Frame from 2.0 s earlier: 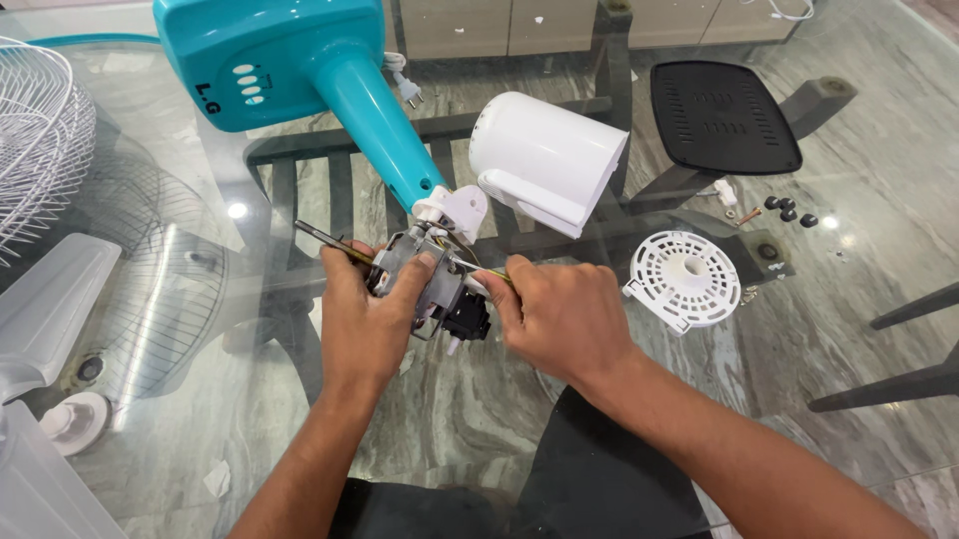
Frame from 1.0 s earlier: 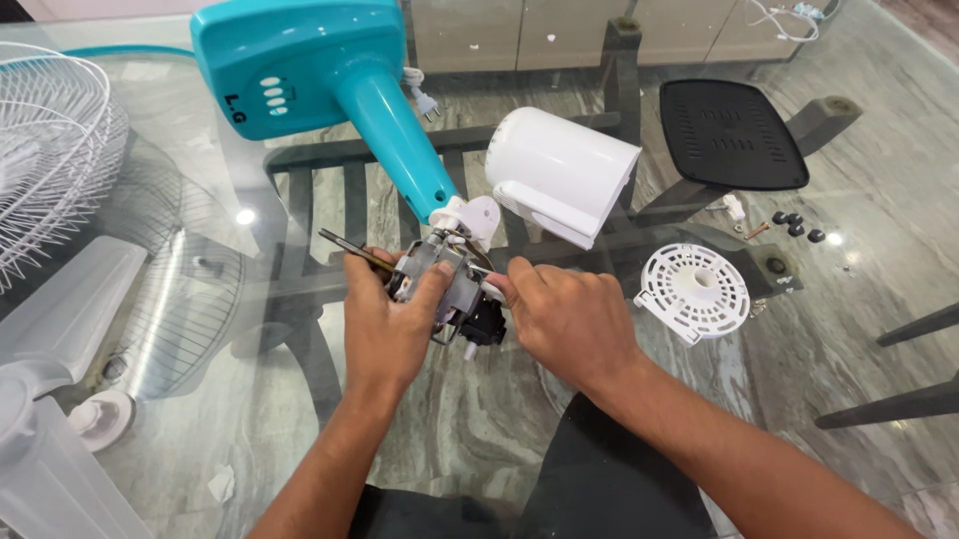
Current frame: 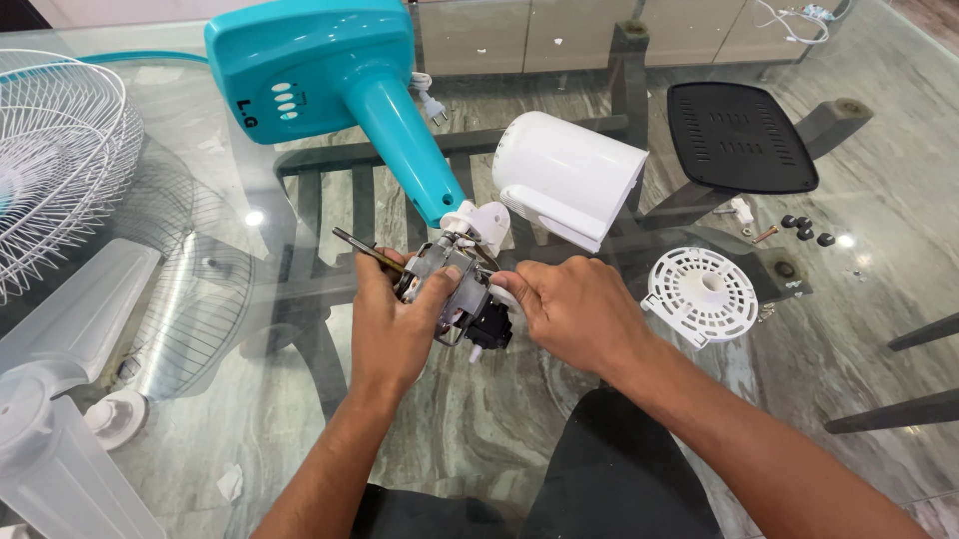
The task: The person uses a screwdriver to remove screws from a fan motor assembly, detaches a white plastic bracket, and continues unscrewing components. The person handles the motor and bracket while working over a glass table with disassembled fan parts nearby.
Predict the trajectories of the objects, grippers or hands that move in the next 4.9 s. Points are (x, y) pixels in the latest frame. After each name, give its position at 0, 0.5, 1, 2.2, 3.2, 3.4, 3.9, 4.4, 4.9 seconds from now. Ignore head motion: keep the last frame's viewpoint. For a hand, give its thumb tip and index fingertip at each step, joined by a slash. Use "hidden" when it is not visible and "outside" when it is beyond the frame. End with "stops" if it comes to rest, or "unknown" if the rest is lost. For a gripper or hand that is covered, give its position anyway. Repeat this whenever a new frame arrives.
grey fan motor with black gearbox: (454, 289) (454, 290) (461, 289) (498, 260) (444, 265) (444, 265) (444, 267) (434, 264) (455, 263)
yellow-handled screwdriver: (496, 275) (503, 272) (544, 285) (560, 250) (531, 273) (531, 273) (528, 274) (535, 263) (544, 286)
teal fan base and stand: (345, 82) (345, 82) (345, 82) (358, 82) (355, 100) (355, 99) (355, 99) (355, 99) (343, 87)
left hand: (449, 268)/(407, 262) (427, 265)/(407, 258) (443, 257)/(402, 269) (482, 308)/(427, 211) (368, 245)/(435, 235) (368, 245)/(435, 235) (370, 243)/(437, 240) (366, 247)/(421, 239) (436, 267)/(405, 259)
right hand: (497, 279)/(529, 302) (506, 277)/(540, 291) (514, 286)/(536, 309) (563, 250)/(554, 292) (551, 277)/(498, 261) (551, 276)/(497, 264) (541, 285)/(499, 268) (537, 273)/(525, 281) (534, 268)/(518, 271)

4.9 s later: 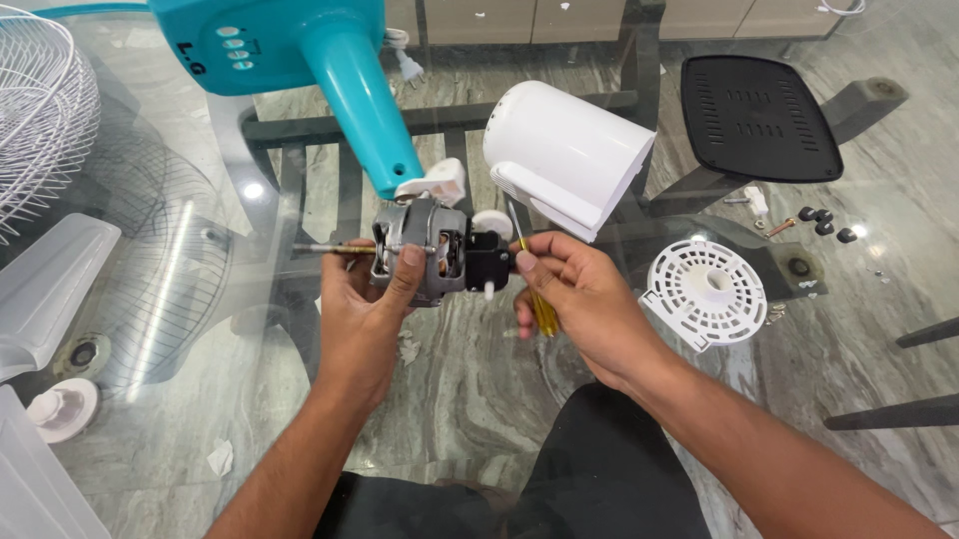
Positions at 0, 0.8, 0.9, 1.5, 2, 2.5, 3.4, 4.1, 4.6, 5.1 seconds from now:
grey fan motor with black gearbox: (435, 250) (451, 242) (447, 240) (446, 237) (456, 240) (422, 251) (422, 276) (425, 275) (425, 277) (430, 270)
yellow-handled screwdriver: (533, 280) (530, 259) (527, 252) (522, 245) (507, 228) (517, 272) (512, 277) (516, 276) (524, 279) (521, 283)
teal fan base and stand: (304, 43) (316, 39) (316, 37) (314, 27) (328, 12) (301, 40) (290, 40) stops
left hand: (411, 255)/(382, 243) (405, 239)/(409, 257) (403, 239)/(408, 258) (418, 253)/(403, 331) (471, 247)/(483, 207) (447, 241)/(435, 214) (461, 258)/(438, 241) (461, 257)/(442, 242) (463, 261)/(445, 249) (461, 249)/(441, 229)
right hand: (523, 260)/(506, 261) (529, 227)/(508, 230) (521, 219)/(503, 224) (515, 225)/(497, 212) (504, 244)/(485, 212) (508, 274)/(494, 256) (508, 281)/(499, 274) (503, 278)/(492, 264) (508, 286)/(500, 255) (519, 264)/(489, 283)

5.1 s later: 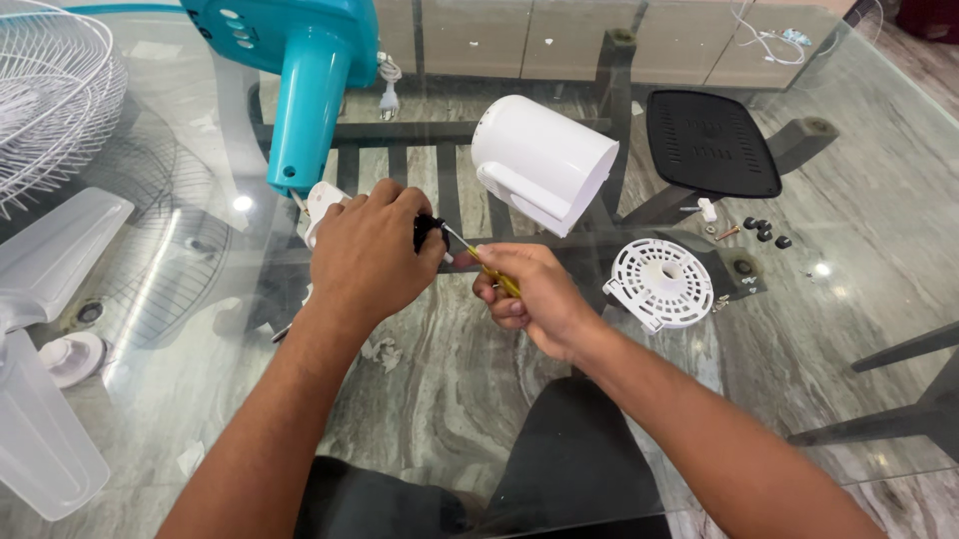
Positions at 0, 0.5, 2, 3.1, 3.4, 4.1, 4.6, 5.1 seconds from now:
yellow-handled screwdriver: (487, 266) (494, 255) (499, 251) (494, 223) (497, 225) (497, 219) stops
left hand: (436, 235)/(419, 217) (434, 238)/(414, 229) (439, 234)/(451, 227) (429, 224)/(432, 205) stops
right hand: (485, 248)/(460, 267) (473, 261)/(477, 253) (474, 272)/(496, 207) (510, 232)/(505, 209) (513, 239)/(518, 202) (522, 230)/(525, 209) (526, 233)/(537, 190) (530, 225)/(531, 202)

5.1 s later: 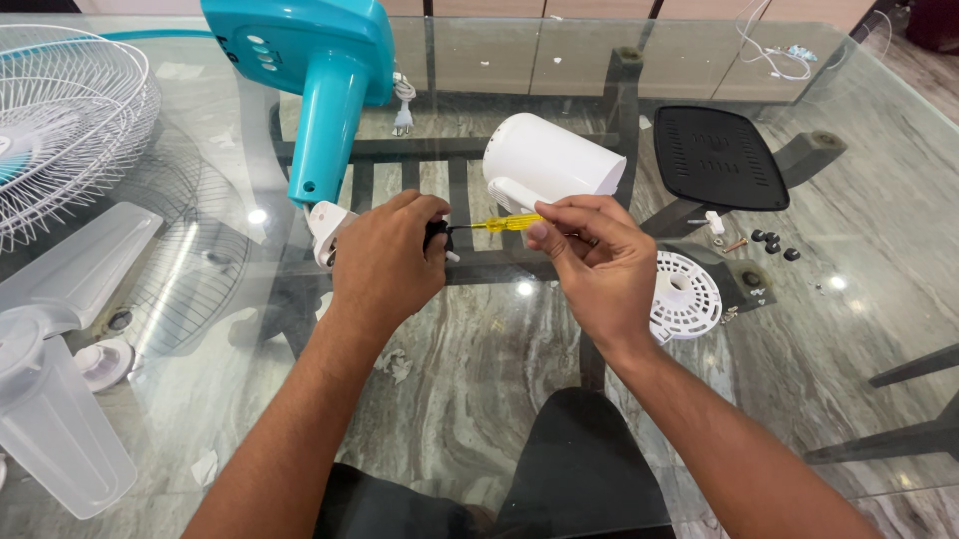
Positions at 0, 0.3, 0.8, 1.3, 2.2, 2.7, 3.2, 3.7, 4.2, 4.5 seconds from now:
yellow-handled screwdriver: (506, 223) (507, 227) (503, 227) (506, 237) (490, 237) (493, 250) (492, 255) (523, 252) stops
left hand: (438, 236)/(442, 216) (439, 238)/(443, 215) (439, 238)/(443, 216) (459, 237)/(458, 229) (439, 207)/(451, 201) (430, 226)/(439, 211) (431, 245)/(444, 222) (436, 246)/(448, 228) stops
right hand: (536, 232)/(537, 210) (538, 230)/(548, 201) (530, 238)/(531, 208) (539, 228)/(542, 215) (503, 254)/(498, 246) (501, 248)/(495, 266) (502, 249)/(497, 275) (498, 252)/(503, 245) (499, 246)/(501, 246) (495, 257)/(501, 247)

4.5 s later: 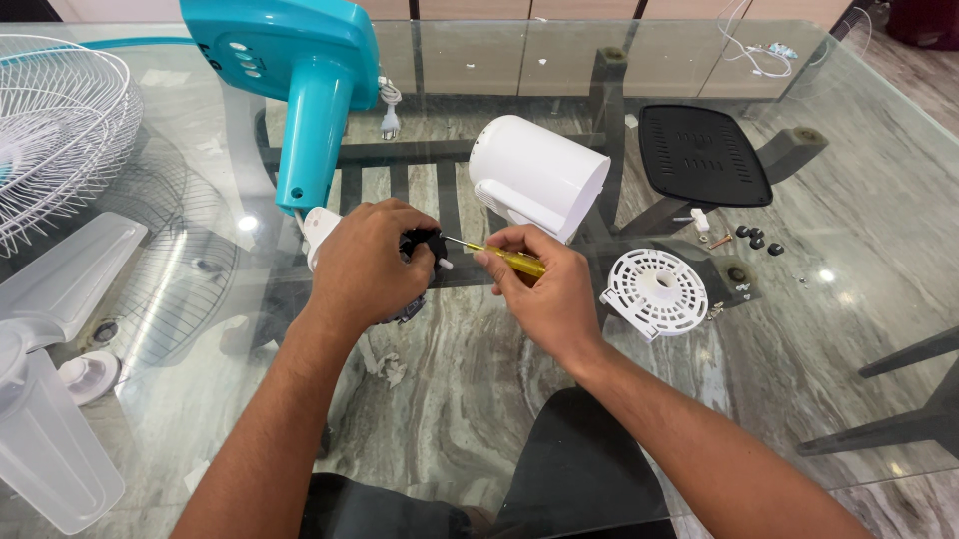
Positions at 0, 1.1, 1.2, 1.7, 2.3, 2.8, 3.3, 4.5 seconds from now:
yellow-handled screwdriver: (505, 256) (500, 259) (500, 259) (499, 252) (503, 238) (496, 233) (492, 236) (519, 248)
left hand: (423, 249)/(433, 232) (424, 251)/(434, 232) (423, 250)/(435, 232) (419, 185)/(424, 191) (401, 246)/(434, 206) (387, 238)/(430, 202) (391, 210)/(428, 206) (437, 247)/(435, 247)
right hand: (479, 260)/(486, 251) (479, 262)/(477, 247) (479, 266)/(477, 246) (488, 262)/(484, 256) (502, 237)/(499, 229) (506, 246)/(506, 210) (500, 250)/(507, 218) (493, 240)/(493, 238)

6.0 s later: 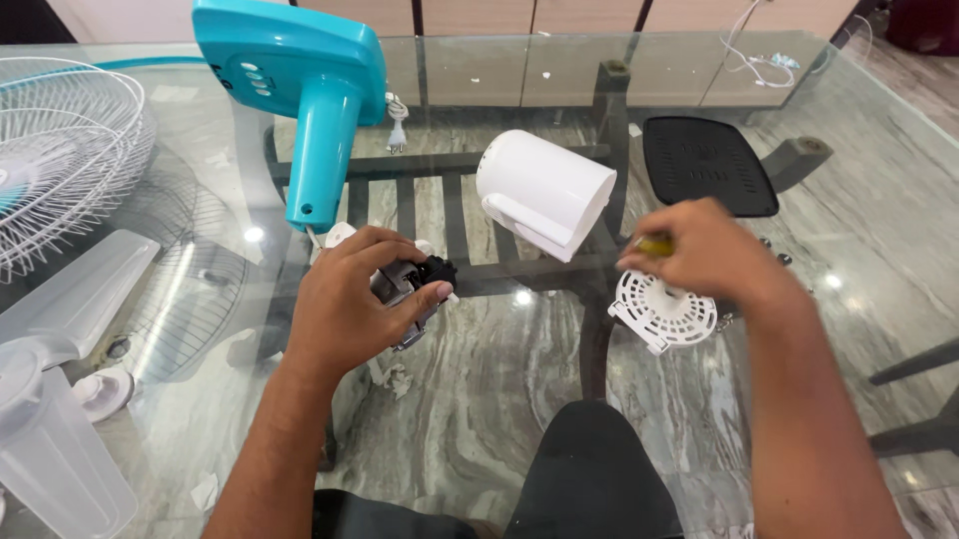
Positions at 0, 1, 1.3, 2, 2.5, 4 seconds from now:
yellow-handled screwdriver: (650, 246) (698, 234) (698, 250) (631, 225) (488, 311) (474, 315)
round white slotted plastic cover: (665, 304) (592, 312) stops
left hand: (449, 291)/(420, 258) (447, 288)/(422, 261) (447, 288)/(422, 262) (412, 280)/(413, 258) (407, 275)/(403, 246) (410, 276)/(402, 255)
right hand: (621, 268)/(625, 255) (675, 253)/(681, 244) (688, 284)/(692, 271) (615, 185)/(604, 198) (472, 312)/(474, 310) (468, 306)/(471, 325)

